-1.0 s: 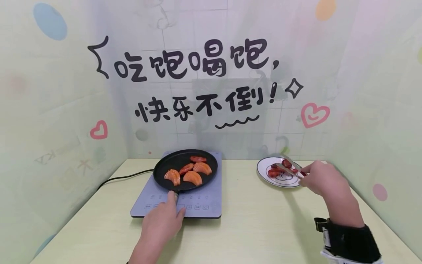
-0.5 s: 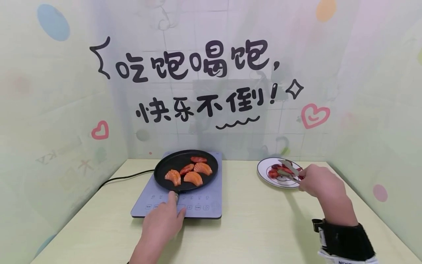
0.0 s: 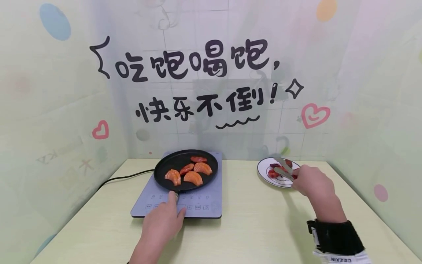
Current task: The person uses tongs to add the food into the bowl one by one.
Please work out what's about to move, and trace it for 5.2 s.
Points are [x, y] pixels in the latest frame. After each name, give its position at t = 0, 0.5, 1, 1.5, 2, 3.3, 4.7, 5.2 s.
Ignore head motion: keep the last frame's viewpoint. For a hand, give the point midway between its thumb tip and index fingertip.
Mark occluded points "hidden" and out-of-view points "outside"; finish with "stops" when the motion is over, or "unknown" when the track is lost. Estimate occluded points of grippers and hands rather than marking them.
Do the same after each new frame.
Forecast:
metal tongs with red handles: [291, 173] [289, 174] [286, 174] [286, 176] [286, 171] [261, 165] [215, 177] [199, 176]
dark purple curved food piece: [274, 166] [274, 166] [272, 165] [270, 165] [268, 158] [240, 146] [194, 161] [181, 163]
right hand: [289, 181] [286, 184] [283, 184] [284, 184] [286, 178] [259, 173] [214, 187] [200, 188]

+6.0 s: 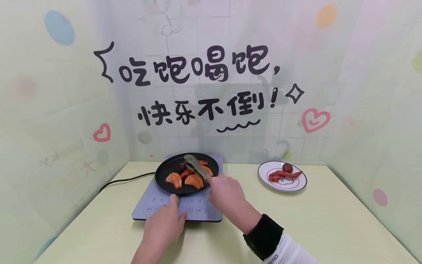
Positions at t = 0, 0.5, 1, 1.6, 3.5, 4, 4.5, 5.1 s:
metal tongs with red handles: [204, 175] [215, 178] [238, 180] [269, 164] [310, 178] [310, 181] [309, 179] [305, 179]
right hand: [204, 185] [216, 188] [239, 187] [266, 170] [308, 180] [307, 185] [308, 188] [302, 187]

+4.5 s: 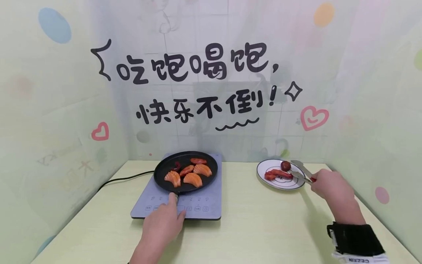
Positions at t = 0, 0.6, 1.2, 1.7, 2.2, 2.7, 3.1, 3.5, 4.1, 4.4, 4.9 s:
metal tongs with red handles: [308, 177] [304, 177] [299, 179] [300, 179] [302, 178] [293, 169] [273, 172] [248, 181] [210, 164] [204, 165] [205, 163]
round red food slice: [286, 166] [286, 166] [283, 166] [283, 162] [283, 159] [266, 144] [240, 145] [206, 154] [185, 152] [182, 155] [184, 158]
right hand: [307, 186] [301, 185] [299, 191] [301, 190] [302, 189] [288, 179] [272, 176] [248, 184] [209, 165] [203, 165] [203, 164]

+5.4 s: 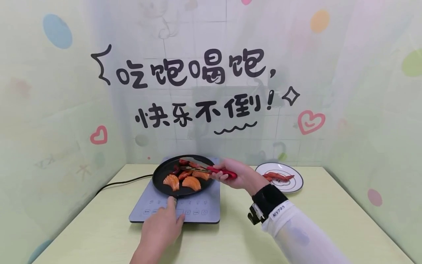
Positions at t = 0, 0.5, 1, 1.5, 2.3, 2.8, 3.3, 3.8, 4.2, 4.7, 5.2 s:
metal tongs with red handles: [208, 169] [227, 181] [244, 195] [276, 202] [299, 198] [291, 195] [290, 196] [293, 197] [294, 196] [285, 188] [255, 172]
long red meat piece: [277, 177] [277, 177] [277, 177] [277, 177] [277, 177] [277, 177] [277, 177] [277, 177] [271, 174] [261, 165] [231, 149]
right hand: [206, 170] [225, 184] [242, 198] [273, 208] [294, 202] [284, 195] [283, 198] [286, 198] [287, 199] [279, 190] [250, 175]

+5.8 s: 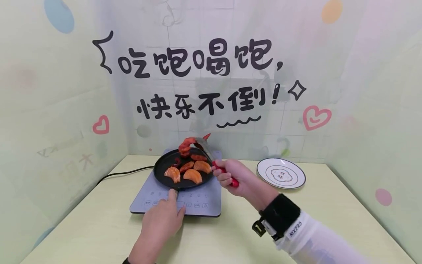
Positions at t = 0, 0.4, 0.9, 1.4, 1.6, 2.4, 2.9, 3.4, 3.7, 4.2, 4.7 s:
metal tongs with red handles: [214, 163] [195, 168] [188, 169] [188, 167] [191, 168] [213, 170] [224, 185] [245, 197] [276, 191] [294, 198] [294, 211]
long red meat piece: [193, 142] [174, 150] [169, 156] stops
right hand: [209, 164] [186, 170] [180, 173] [180, 168] [183, 169] [205, 173] [215, 190] [238, 204] [269, 200] [291, 206] [290, 219]

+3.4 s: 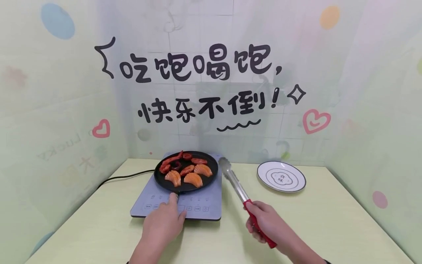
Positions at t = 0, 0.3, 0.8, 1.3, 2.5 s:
metal tongs with red handles: [245, 199] [276, 194] [294, 201] [294, 213] [293, 219]
right hand: [238, 207] [269, 203] [292, 209] [290, 222] [286, 230]

